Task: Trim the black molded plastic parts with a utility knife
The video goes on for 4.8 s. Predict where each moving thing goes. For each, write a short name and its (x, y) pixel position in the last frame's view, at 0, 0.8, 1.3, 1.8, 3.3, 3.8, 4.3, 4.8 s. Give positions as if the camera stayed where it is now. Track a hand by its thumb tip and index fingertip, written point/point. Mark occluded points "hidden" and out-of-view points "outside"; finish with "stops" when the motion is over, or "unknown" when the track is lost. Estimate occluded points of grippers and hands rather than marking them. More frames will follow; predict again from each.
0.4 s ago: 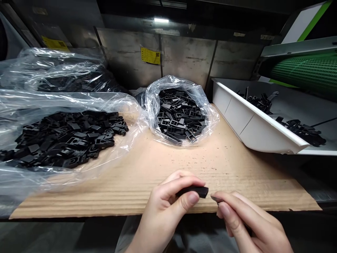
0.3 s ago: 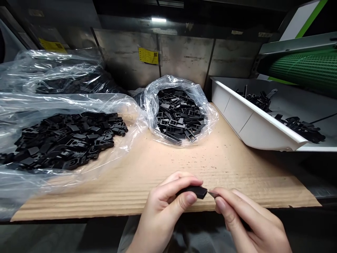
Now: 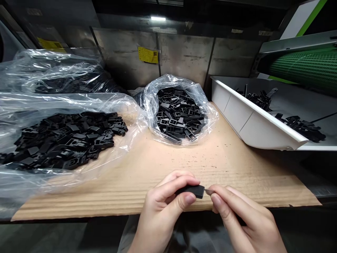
utility knife: (211, 193) (207, 199) (228, 208) (228, 205) outside outside (261, 138) (203, 153)
flat black plastic lever: (193, 190) (192, 189) (193, 188) (199, 199) hidden hidden hidden hidden
black plastic runner sprue: hidden hidden hidden hidden hidden outside (212, 155) (178, 164)
chunky black plastic clip: hidden hidden hidden hidden hidden hidden (184, 165) (167, 175)
chunky black plastic clip: hidden hidden hidden hidden hidden hidden (187, 144) (165, 160)
flat black plastic lever with square hole: hidden hidden hidden hidden hidden hidden (236, 166) (197, 174)
left hand: (194, 190)/(201, 187) (194, 192)/(199, 184) (194, 190)/(200, 184) (199, 187)/(205, 207) unknown
right hand: (215, 201)/(206, 199) (208, 204)/(208, 222) (221, 192)/(218, 207) (202, 181)/(203, 194) outside outside (221, 138)/(212, 140) (184, 156)/(183, 162)

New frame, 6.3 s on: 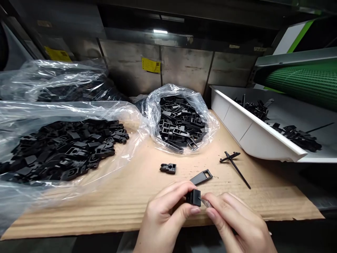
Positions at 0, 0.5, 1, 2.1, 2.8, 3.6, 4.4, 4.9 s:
utility knife: (208, 204) (209, 199) hidden (217, 206) (211, 206) hidden (214, 212) (217, 198)
chunky black plastic clip: (193, 197) (196, 200) (196, 196) (192, 196) (197, 204) (202, 212) (199, 205) (202, 215)
left hand: (196, 205)/(201, 199) (193, 206)/(204, 192) (193, 201)/(204, 188) (196, 199)/(197, 187) (197, 206)/(210, 202) (198, 211)/(214, 210) (200, 209)/(210, 206) (206, 215)/(210, 226)
right hand: (214, 209)/(202, 197) (213, 202)/(208, 211) (214, 203)/(206, 208) (218, 214)/(211, 207) (214, 213)/(207, 220) (214, 226)/outside (219, 219)/(209, 218) (221, 208)/(214, 197)

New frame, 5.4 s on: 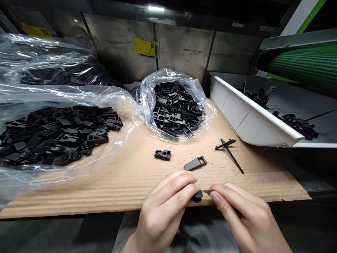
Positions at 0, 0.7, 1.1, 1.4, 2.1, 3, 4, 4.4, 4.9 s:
utility knife: (210, 193) (210, 196) (210, 198) (210, 195) (200, 206) (205, 204) outside (230, 212) (217, 217)
left hand: (186, 197)/(201, 193) (189, 195)/(200, 188) (189, 182)/(197, 197) (192, 183)/(195, 204) (193, 192)/(193, 219) (195, 194)/(193, 219) (200, 196)/(194, 223) (188, 191)/(195, 199) (184, 189)/(193, 195)
right hand: (215, 198)/(209, 204) (210, 219)/(211, 240) (215, 206)/(204, 193) (217, 203)/(204, 192) (204, 208)/(206, 222) (213, 208)/(214, 220) (218, 252)/outside (219, 215)/(212, 206) (199, 217)/(195, 182)

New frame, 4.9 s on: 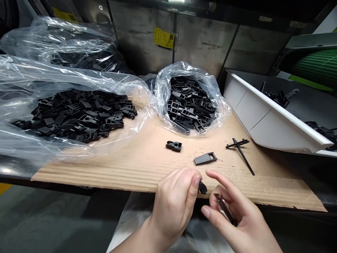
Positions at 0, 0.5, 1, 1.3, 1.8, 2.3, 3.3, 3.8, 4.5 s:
utility knife: (225, 209) (230, 186) (202, 180) (204, 180) (205, 179) (224, 183) (231, 196) (217, 185) (209, 185)
chunky black plastic clip: (202, 188) (195, 167) (194, 168) (194, 168) (195, 168) (196, 169) hidden hidden hidden
chunky black plastic clip: (174, 146) (174, 146) (174, 146) (174, 146) (174, 146) (174, 146) (177, 148) (198, 175) (198, 177)
left hand: (195, 178)/(202, 185) (192, 171)/(203, 160) (188, 172)/(200, 162) (189, 173)/(202, 163) (190, 174)/(203, 165) (191, 175)/(202, 163) (179, 146)/(182, 138) (198, 179)/(208, 171) (200, 179)/(210, 175)
right hand: (206, 206)/(205, 175) (221, 197)/(215, 176) (204, 189)/(199, 175) (204, 187)/(199, 175) (206, 185)/(200, 174) (206, 178)/(202, 175) (214, 193)/(216, 162) (217, 194)/(207, 173) (210, 189)/(202, 184)

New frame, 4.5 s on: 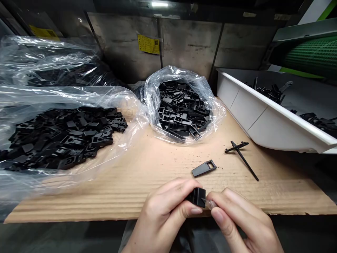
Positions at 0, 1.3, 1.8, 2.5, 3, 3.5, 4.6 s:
utility knife: (211, 204) hidden (242, 227) (207, 196) (206, 201) hidden (211, 205)
chunky black plastic clip: (197, 197) (198, 188) (194, 204) (193, 195) (194, 200) stops
left hand: (199, 200)/(210, 195) (196, 195)/(208, 182) (197, 214)/(205, 197) (197, 200)/(206, 194) (196, 205)/(208, 202) (198, 209)/(209, 207) (201, 204)/(209, 212)
right hand: (213, 209)/(202, 203) (224, 214)/(222, 239) (221, 187)/(226, 206) (213, 204)/(207, 206) (211, 207)/(206, 219) (219, 243)/outside (213, 212)/(205, 205)

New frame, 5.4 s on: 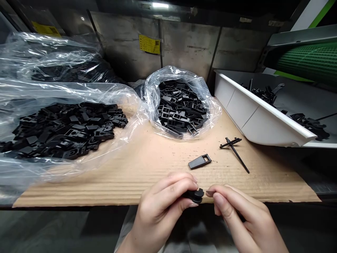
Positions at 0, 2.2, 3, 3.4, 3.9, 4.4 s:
utility knife: (211, 194) hidden (206, 174) (206, 176) (203, 174) (220, 173)
flat black plastic lever with square hole: (200, 162) (200, 162) (189, 173) (192, 173) (192, 173) (193, 178)
left hand: (191, 198)/(204, 192) (139, 135)/(135, 123) (188, 176)/(193, 176) (187, 182)/(195, 176) (186, 182)/(195, 180) (188, 184)/(195, 184)

